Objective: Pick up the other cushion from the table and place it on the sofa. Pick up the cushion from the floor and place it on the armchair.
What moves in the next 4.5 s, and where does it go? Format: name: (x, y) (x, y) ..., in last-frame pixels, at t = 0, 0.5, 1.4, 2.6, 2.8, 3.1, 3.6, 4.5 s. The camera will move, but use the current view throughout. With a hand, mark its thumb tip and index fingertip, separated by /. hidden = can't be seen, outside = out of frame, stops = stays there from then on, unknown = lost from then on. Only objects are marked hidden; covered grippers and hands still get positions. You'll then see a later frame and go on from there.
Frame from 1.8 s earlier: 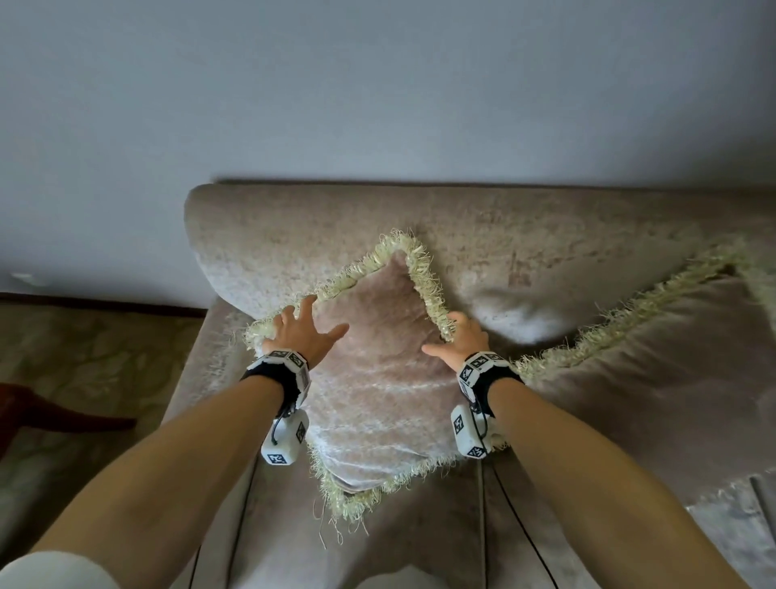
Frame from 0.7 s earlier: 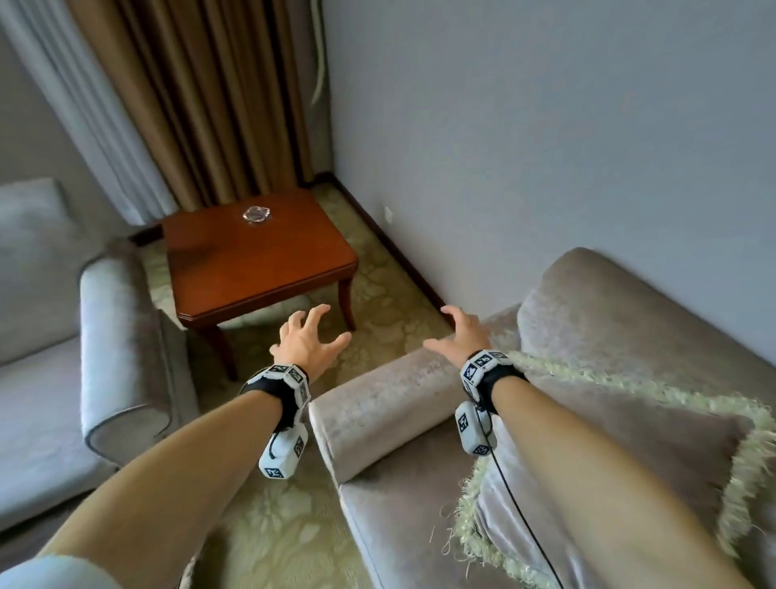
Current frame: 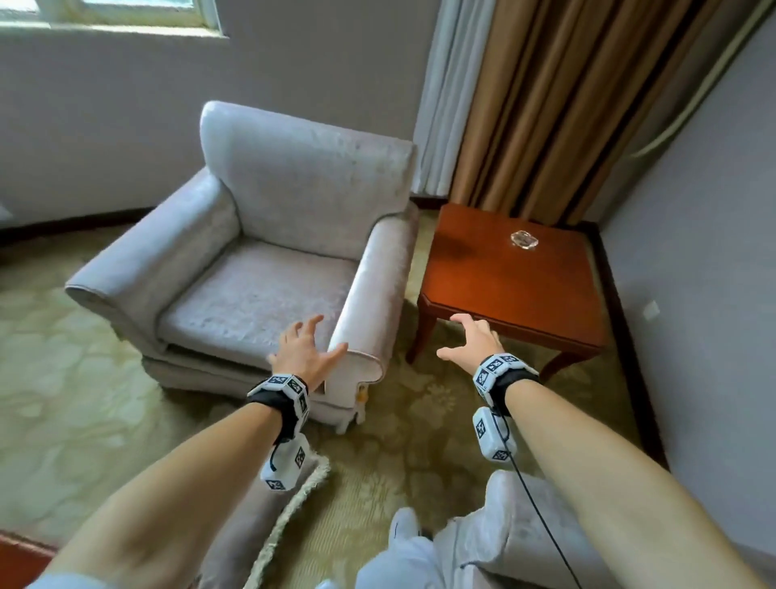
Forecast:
pink velvet fringed cushion: (252, 528) (252, 528) (252, 528) (252, 528) (252, 528) (252, 528) (252, 528) (255, 501)
left hand: (345, 343)/(321, 317) (259, 315)/(226, 307) (119, 371)/(72, 386) (28, 391)/outside (64, 419)/(36, 445) (112, 465)/(93, 497) (147, 499)/(127, 530) (167, 497)/(139, 553)
right hand: (441, 351)/(452, 320) (348, 290)/(346, 266) (215, 318)/(202, 296) (129, 346)/(119, 335) (150, 377)/(139, 369) (175, 415)/(167, 405) (178, 456)/(168, 441) (200, 462)/(199, 446)

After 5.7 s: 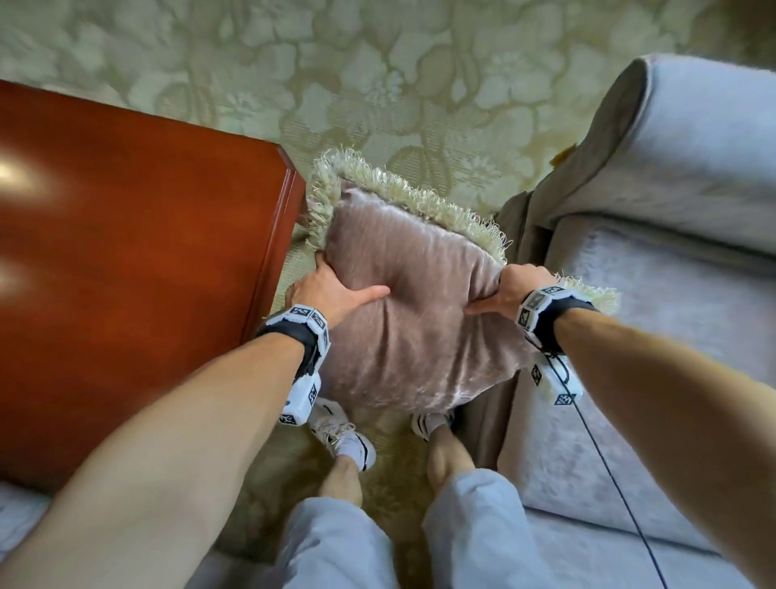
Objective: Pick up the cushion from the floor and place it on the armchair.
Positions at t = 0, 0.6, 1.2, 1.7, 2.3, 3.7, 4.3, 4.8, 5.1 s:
pink velvet fringed cushion: (418, 304) (665, 189) outside outside outside outside outside outside outside
left hand: (389, 284)/(321, 254) (690, 68)/(523, 16) outside outside outside outside outside outside outside
right hand: (457, 310)/(504, 306) outside outside outside outside outside outside outside outside

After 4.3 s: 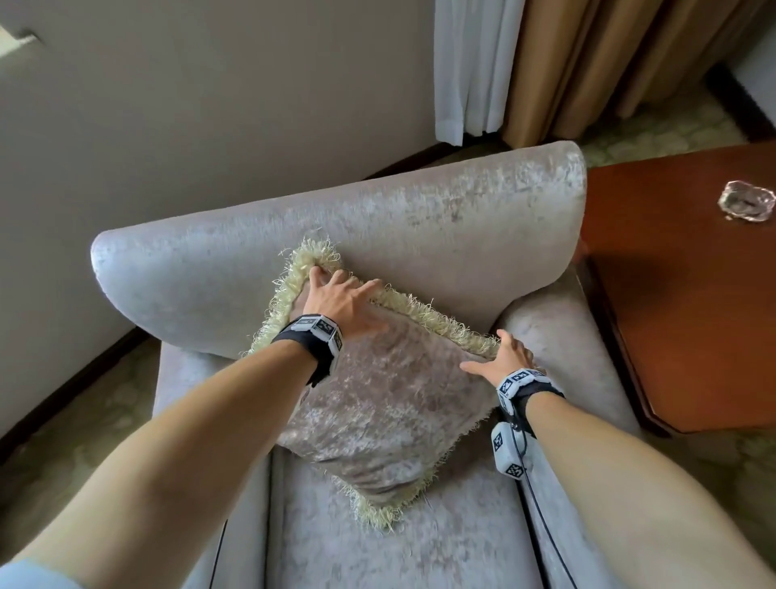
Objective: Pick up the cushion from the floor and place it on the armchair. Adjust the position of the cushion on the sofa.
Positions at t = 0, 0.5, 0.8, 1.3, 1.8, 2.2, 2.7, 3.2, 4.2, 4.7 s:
pink velvet fringed cushion: (382, 386) (368, 414) (360, 425) (343, 410) (338, 422) (345, 405) (345, 398) (355, 444) (355, 444) hidden
left hand: (390, 322)/(382, 279) (376, 374)/(343, 335) (339, 399)/(313, 350) (302, 385)/(251, 374) (295, 394)/(244, 391) (298, 374)/(252, 365) (278, 381)/(243, 323) (293, 374)/(258, 316) unknown
right hand: (461, 365)/(499, 331) (443, 429)/(479, 386) (433, 433)/(456, 419) (429, 371)/(461, 347) (430, 368)/(458, 346) (430, 347)/(455, 323) (433, 357)/(433, 294) (427, 403)/(440, 329) unknown

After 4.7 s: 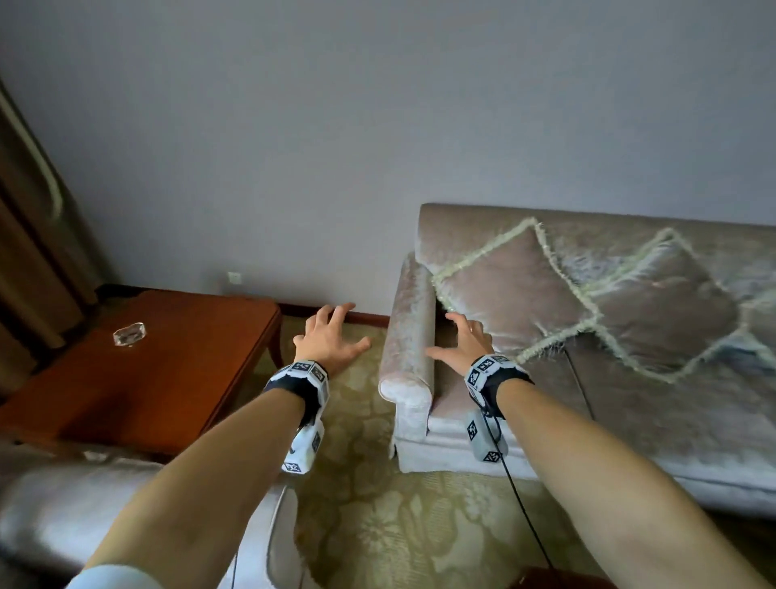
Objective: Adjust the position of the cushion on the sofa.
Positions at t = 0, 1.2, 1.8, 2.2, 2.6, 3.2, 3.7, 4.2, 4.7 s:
left hand: (371, 337)/(351, 305) (506, 235)/(491, 223) (491, 233)/(477, 227) (486, 236)/(472, 232) (485, 246)/(468, 248) (484, 263)/(466, 263) (491, 272)/(477, 273) (501, 273)/(487, 274) (504, 254)/(493, 255)
right hand: (430, 352)/(446, 317) (548, 249)/(560, 234) (534, 245)/(541, 232) (524, 237)/(524, 225) (516, 237)/(512, 229) (510, 249)/(514, 244) (527, 264)/(539, 263) (538, 269)/(554, 270) (543, 254)/(557, 252)

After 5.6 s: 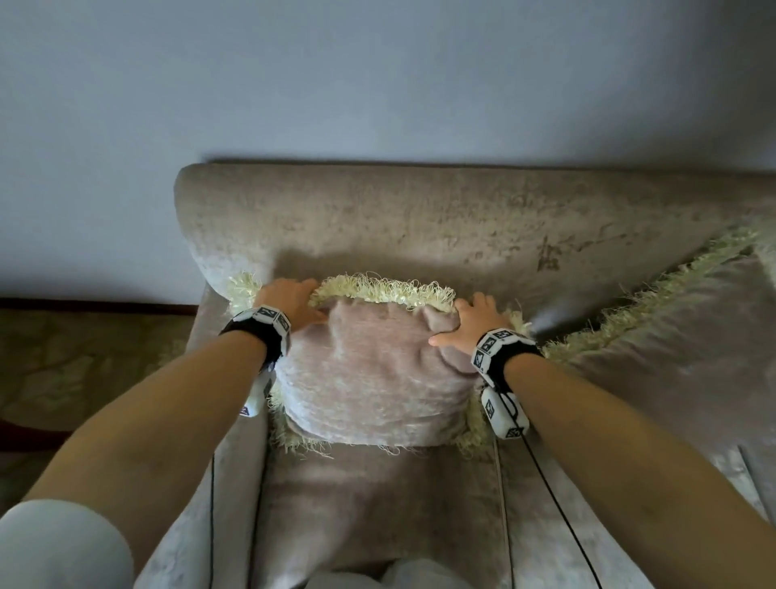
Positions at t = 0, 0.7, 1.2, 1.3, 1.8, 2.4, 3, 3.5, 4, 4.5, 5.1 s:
pink velvet fringed cushion: (691, 358) (691, 358) (691, 358) (691, 358) (691, 358) (691, 358) (691, 358) (691, 358) (691, 358) (687, 380) (665, 390)
left hand: (334, 310)/(313, 290) (324, 302)/(304, 270) (319, 307)/(288, 263) (323, 305)/(292, 257) (439, 363)/(423, 294) (713, 554)/(648, 437) outside/(761, 364) (771, 345)/(723, 292) (703, 343)/(645, 312) (638, 336)/(583, 322) (627, 361)/(569, 349)
right hand: (431, 340)/(456, 309) (445, 330)/(463, 288) (435, 331)/(463, 267) (439, 336)/(473, 272) (553, 447)/(612, 380) outside outside outside outside/(772, 281) (699, 317)/(680, 271) (690, 330)/(672, 296)

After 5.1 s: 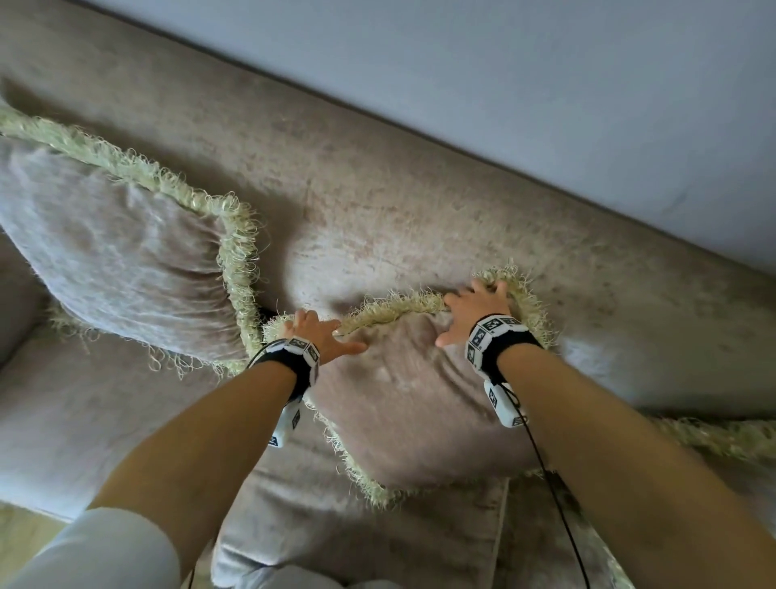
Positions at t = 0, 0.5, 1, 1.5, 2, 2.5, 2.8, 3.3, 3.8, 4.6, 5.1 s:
pink velvet fringed cushion: (418, 398) (455, 430) (460, 434) (440, 397) (438, 380) (426, 387) stops
left hand: (365, 348)/(336, 321) (451, 396)/(407, 357) (460, 399)/(409, 379) (441, 352)/(395, 320) (448, 312)/(422, 256) (466, 335)/(462, 264) (450, 347)/(434, 276) (355, 466)/(349, 375) outside/(429, 494) outside outside
right hand: (433, 337)/(448, 301) (518, 415)/(531, 356) (536, 417)/(552, 382) (511, 386)/(542, 374) (528, 358)/(553, 315) (539, 360)/(566, 300) (530, 375)/(562, 304) (509, 504)/(565, 433) outside outside outside

